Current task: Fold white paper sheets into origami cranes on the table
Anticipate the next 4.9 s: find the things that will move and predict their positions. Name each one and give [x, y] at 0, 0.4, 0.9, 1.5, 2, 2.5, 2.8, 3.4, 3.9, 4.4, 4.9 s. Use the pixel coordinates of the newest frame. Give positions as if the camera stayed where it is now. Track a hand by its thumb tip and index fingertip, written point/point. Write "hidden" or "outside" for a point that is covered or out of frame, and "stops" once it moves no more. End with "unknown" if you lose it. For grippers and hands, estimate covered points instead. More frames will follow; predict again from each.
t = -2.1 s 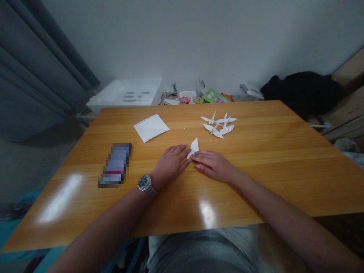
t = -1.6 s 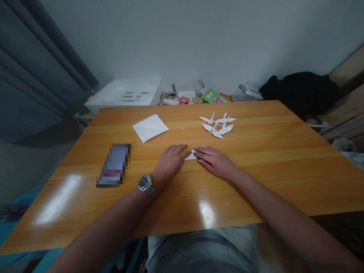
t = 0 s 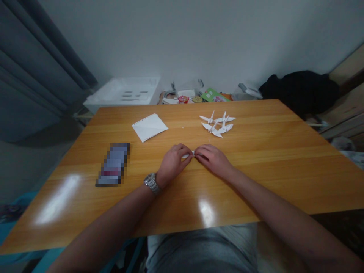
left hand: [192, 156]/[192, 157] [192, 154]/[191, 156] [193, 153]/[193, 154] [191, 162]/[193, 156] [191, 163]/[192, 156] [185, 167]/[190, 158] [185, 168]/[191, 157] [185, 165]/[192, 157] [184, 164]/[190, 158] [189, 164]/[192, 154] [190, 164]/[192, 152]
right hand: [196, 156]/[195, 157] [197, 157]/[194, 157] [198, 157]/[193, 156] [198, 160]/[193, 156] [200, 162]/[193, 156] [201, 162]/[193, 155] [204, 163]/[196, 155] [203, 162]/[195, 154] [203, 163]/[195, 156] [200, 165]/[195, 156] [198, 158]/[198, 162]

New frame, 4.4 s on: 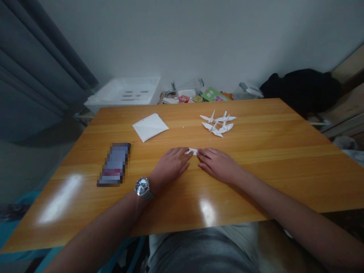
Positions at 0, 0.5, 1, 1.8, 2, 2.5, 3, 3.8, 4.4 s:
partly folded white paper: [193, 152] [192, 152] [189, 152] [194, 151] [193, 153] [191, 154] [192, 155] [192, 157] [191, 159]
left hand: [189, 163]/[193, 153] [191, 164]/[192, 152] [192, 163]/[193, 154] [190, 158]/[193, 154] stops
right hand: [200, 165]/[196, 156] [198, 158]/[198, 161] [201, 151]/[196, 153] [200, 156]/[194, 154] [199, 156]/[194, 156] [196, 157]/[194, 155] stops

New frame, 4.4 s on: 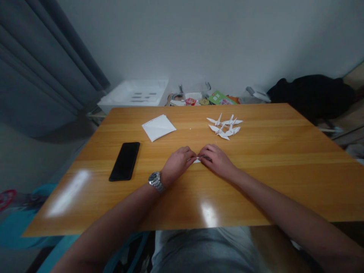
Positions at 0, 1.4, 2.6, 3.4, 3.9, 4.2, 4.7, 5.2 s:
left hand: [197, 159]/[196, 160] [195, 157]/[195, 151] [198, 156]/[196, 157] [197, 157]/[195, 159] [197, 158]/[196, 159] [198, 157]/[195, 159] stops
right hand: [200, 158]/[199, 159] [202, 156]/[202, 157] [209, 155]/[208, 156] [206, 156]/[206, 157] [203, 156]/[203, 157] [203, 156]/[203, 157] [209, 156]/[208, 156] [213, 154]/[211, 155]

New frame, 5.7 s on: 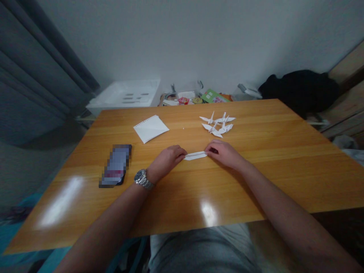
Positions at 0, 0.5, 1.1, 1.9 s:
left hand: [186, 156]/[187, 157] [191, 160]/[193, 157] [193, 158]/[193, 158] [193, 157]/[191, 158]
right hand: [207, 152]/[207, 154] [205, 154]/[204, 155] [197, 157]/[197, 158] [197, 157]/[195, 159]

